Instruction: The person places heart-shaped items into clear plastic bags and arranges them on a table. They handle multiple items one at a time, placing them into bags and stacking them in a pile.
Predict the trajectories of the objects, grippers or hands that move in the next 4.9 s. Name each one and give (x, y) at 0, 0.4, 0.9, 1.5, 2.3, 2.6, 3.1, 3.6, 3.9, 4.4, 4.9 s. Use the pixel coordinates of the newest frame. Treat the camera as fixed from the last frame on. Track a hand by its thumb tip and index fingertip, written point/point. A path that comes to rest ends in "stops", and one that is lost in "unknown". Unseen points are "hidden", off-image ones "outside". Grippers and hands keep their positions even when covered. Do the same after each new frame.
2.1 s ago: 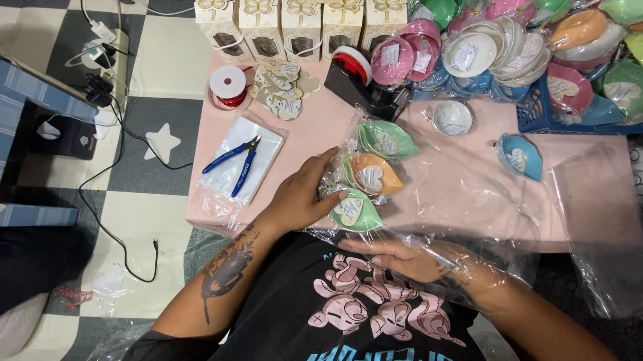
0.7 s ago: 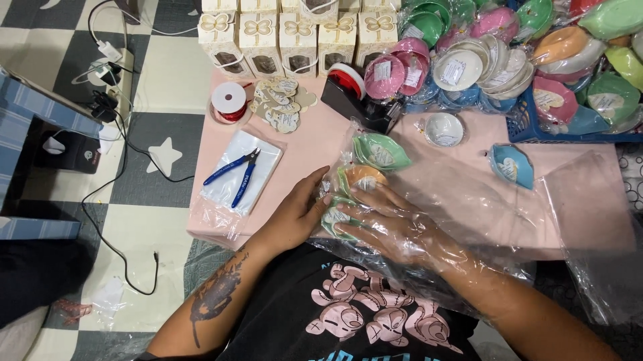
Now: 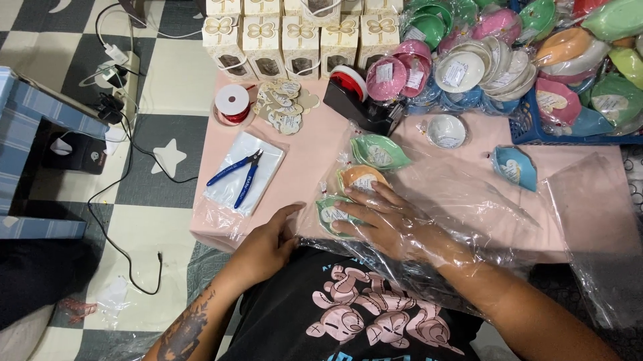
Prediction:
left hand: (292, 243)/(297, 209) (319, 191)/(325, 158) (334, 182)/(335, 142) (340, 179)/(339, 139) (356, 160)/(362, 125) (353, 160)/(366, 134) (352, 160)/(364, 136) (350, 166)/(364, 133) (364, 179)/(378, 151) (345, 157)/(358, 130) (343, 160)/(353, 136)
right hand: (360, 235)/(337, 225) (370, 242)/(361, 217) (396, 193)/(395, 174) (389, 206)/(392, 176) (393, 178)/(388, 154) (392, 172)/(378, 159) (372, 215)/(353, 196) (371, 207)/(347, 194) (369, 208)/(349, 196) (408, 200)/(405, 179) (447, 214)/(439, 193)

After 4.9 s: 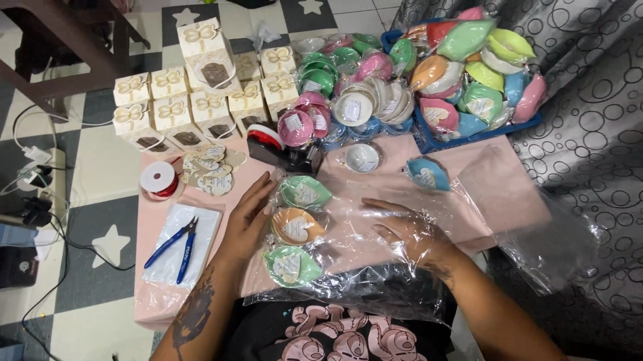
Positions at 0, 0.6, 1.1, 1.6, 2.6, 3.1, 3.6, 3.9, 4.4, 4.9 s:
pink leaf-shaped dish with heart tag: (438, 114) (438, 114) (438, 111) (462, 127) (429, 262) (365, 210) (351, 193) (350, 193) stops
left hand: (269, 207)/(274, 183) (266, 205)/(274, 186) (269, 208)/(277, 187) (269, 206)/(274, 186) (268, 207)/(274, 187) (269, 208)/(274, 186) (283, 213)/(278, 185) stops
right hand: (375, 231)/(361, 214) (449, 136)/(461, 108) (440, 126)/(453, 93) (481, 131)/(479, 114) (436, 260)/(412, 249) (367, 226)/(364, 189) (363, 214)/(356, 198) (362, 209)/(360, 200) (362, 212)/(359, 198) (358, 212)/(345, 204)

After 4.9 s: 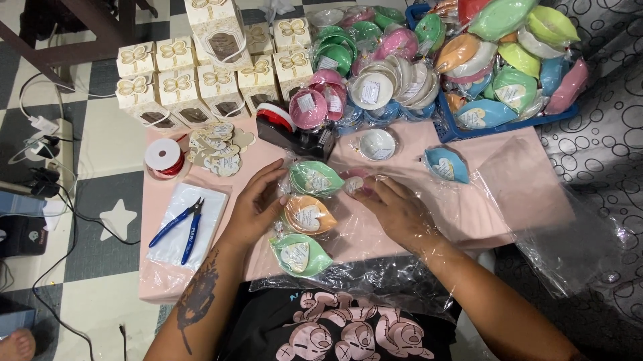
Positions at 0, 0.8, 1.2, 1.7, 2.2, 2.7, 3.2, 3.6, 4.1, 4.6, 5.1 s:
blue leaf-shaped dish with heart tag: (446, 164) (446, 164) (446, 164) (446, 164) (446, 164) (441, 164) (433, 173) (429, 152) (431, 151) (437, 156) (426, 151)
left hand: (290, 198)/(287, 171) (285, 198)/(288, 172) (283, 198)/(288, 170) (285, 199)/(288, 171) (286, 196)/(289, 172) (286, 198)/(288, 172) (284, 198)/(288, 173) (285, 198)/(288, 173) (285, 199)/(289, 172) (277, 200)/(295, 176) (282, 196)/(294, 177)
right hand: (370, 202)/(356, 193) (385, 212)/(371, 194) (392, 208)/(386, 183) (383, 208)/(376, 182) (525, 197)/(504, 189) (450, 168)/(439, 145) (442, 161)/(440, 151) (445, 151)/(457, 155) (452, 155)/(461, 166) (463, 163)/(481, 132) (500, 201)/(484, 199)

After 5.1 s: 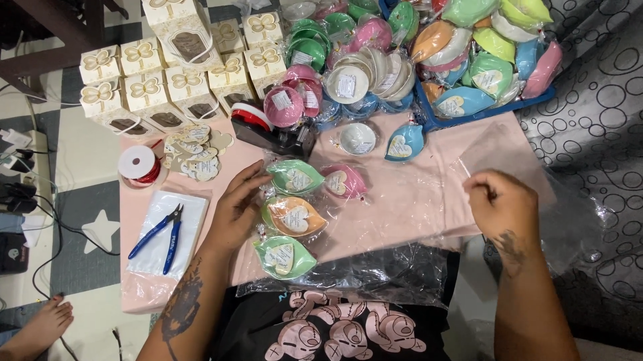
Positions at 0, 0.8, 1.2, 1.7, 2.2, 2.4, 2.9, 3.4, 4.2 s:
pink leaf-shaped dish with heart tag: (343, 182) (342, 181) (349, 183) (348, 181) (342, 179) (359, 186) (345, 178) stops
right hand: (479, 189)/(464, 188) (353, 208)/(351, 170) (349, 200)/(355, 166) (350, 199)/(354, 165) (348, 196)/(351, 165) (366, 207)/(367, 170) (353, 197)/(355, 164) (427, 225)/(416, 197) (482, 147)/(475, 136)

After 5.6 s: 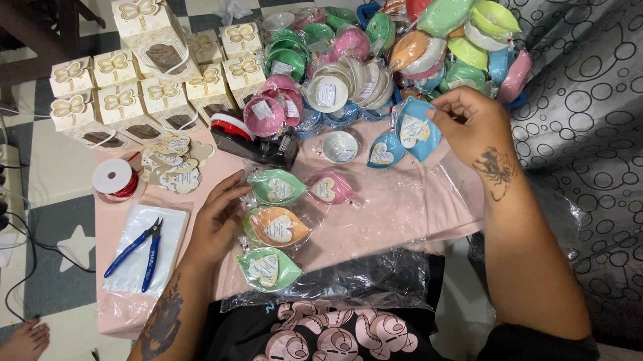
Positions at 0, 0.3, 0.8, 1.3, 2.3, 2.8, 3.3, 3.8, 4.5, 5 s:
pink leaf-shaped dish with heart tag: (329, 188) (329, 188) (329, 188) (329, 188) (329, 188) (333, 189) (383, 208) (440, 181) (294, 144) (304, 125)
blue leaf-shaped dish with heart tag: (418, 128) (406, 159) (405, 154) (394, 151) stops
left hand: (240, 215)/(252, 188) (241, 215)/(251, 189) (240, 214)/(251, 188) (240, 215)/(252, 189) (239, 215)/(249, 189) (239, 215)/(248, 188) (239, 216)/(249, 189) (231, 203)/(245, 184) (275, 120)/(307, 119) (286, 95)/(317, 86)
right hand: (431, 115)/(430, 105) (419, 143)/(417, 135) (422, 151)/(425, 112) (410, 137)/(417, 136) (367, 223)/(357, 200) (355, 202)/(354, 191) (408, 222)/(409, 215) (477, 193)/(481, 184) (493, 77)/(511, 50) (531, 64)/(554, 40)

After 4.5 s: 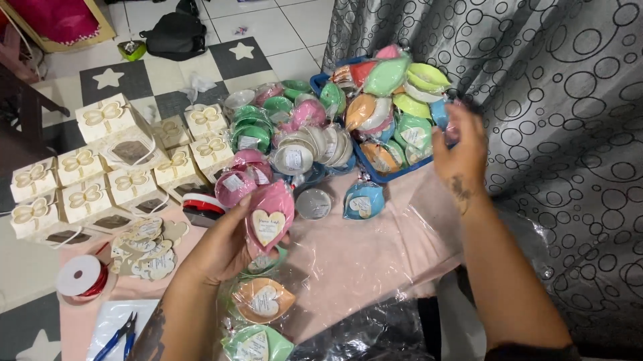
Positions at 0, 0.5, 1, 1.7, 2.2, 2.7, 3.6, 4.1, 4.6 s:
pink leaf-shaped dish with heart tag: (269, 215) (276, 197) (299, 214) (293, 210) (287, 210) (287, 213) (284, 202) stops
light pink leaf-shaped dish: (454, 122) (466, 121) (386, 182) (333, 195) (306, 200) (307, 203) (327, 200) stops
orange leaf-shaped dish: (360, 110) (360, 110) (360, 110) (360, 110) (360, 110) (360, 110) (360, 110) (362, 112) (378, 139)
left hand: (248, 199)/(279, 190) (255, 177)/(284, 162) (280, 196)/(307, 182) (274, 195)/(297, 171) (280, 194)/(288, 170) (284, 197)/(292, 174) (270, 185)/(281, 167) stops
right hand: (438, 130)/(446, 108) (466, 114)/(480, 93) (409, 158)/(394, 153) (348, 185)/(360, 179) (317, 209)/(324, 233) (324, 214)/(331, 236) (378, 132)/(370, 110) (373, 113)/(365, 102) (382, 142)/(397, 117)

